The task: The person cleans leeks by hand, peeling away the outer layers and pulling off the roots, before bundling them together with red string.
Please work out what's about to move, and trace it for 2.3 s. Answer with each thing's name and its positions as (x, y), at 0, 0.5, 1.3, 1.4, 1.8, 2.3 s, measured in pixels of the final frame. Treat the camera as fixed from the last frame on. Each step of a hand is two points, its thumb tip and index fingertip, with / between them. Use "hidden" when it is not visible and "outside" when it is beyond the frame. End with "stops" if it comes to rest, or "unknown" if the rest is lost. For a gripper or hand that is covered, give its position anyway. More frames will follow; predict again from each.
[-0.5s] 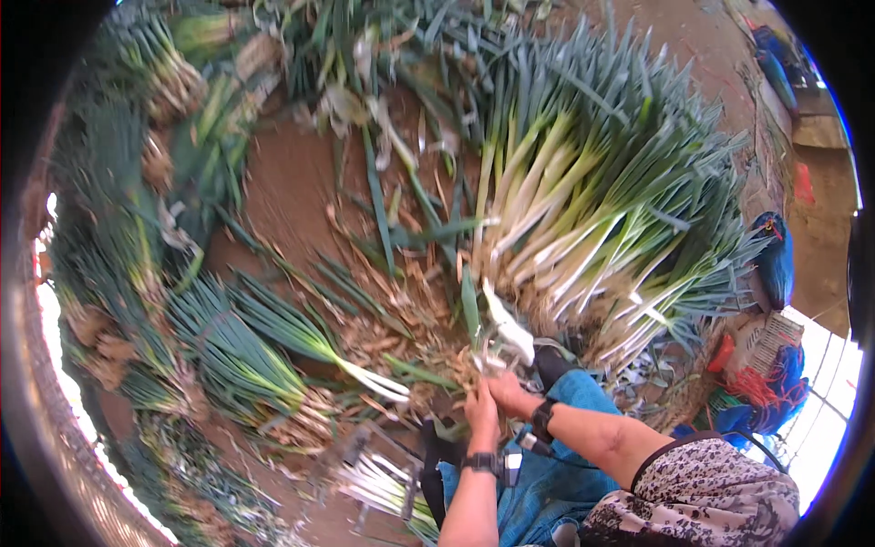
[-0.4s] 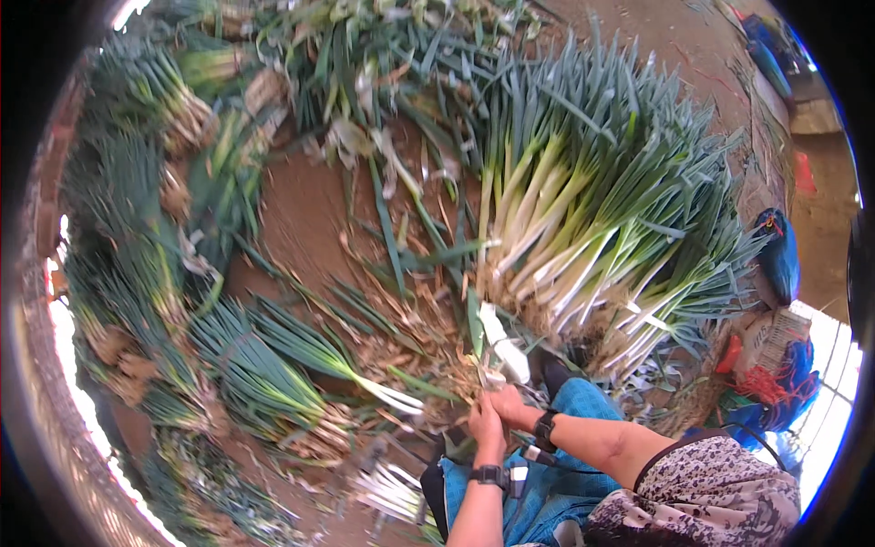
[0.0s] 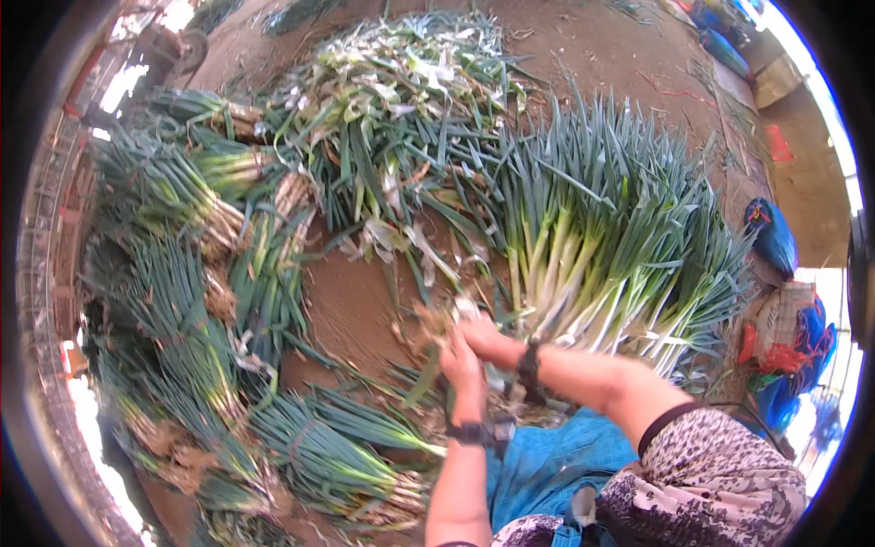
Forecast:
loose green leek leaf: hidden hidden (441, 164) (433, 169) (450, 181) (425, 202)
leek with white stalk: hidden hidden hidden (448, 179) (443, 186) (436, 195)
left hand: (451, 327)/(458, 327) (308, 233)/(317, 239) (430, 217)/(433, 221) (430, 215)/(431, 221) (433, 206)/(430, 212) (418, 219)/(424, 224)
right hand: (451, 335)/(454, 335) (416, 214)/(416, 215) (454, 171)/(456, 173) (464, 144)/(468, 138) (441, 165)/(446, 158) (424, 195)/(441, 200)

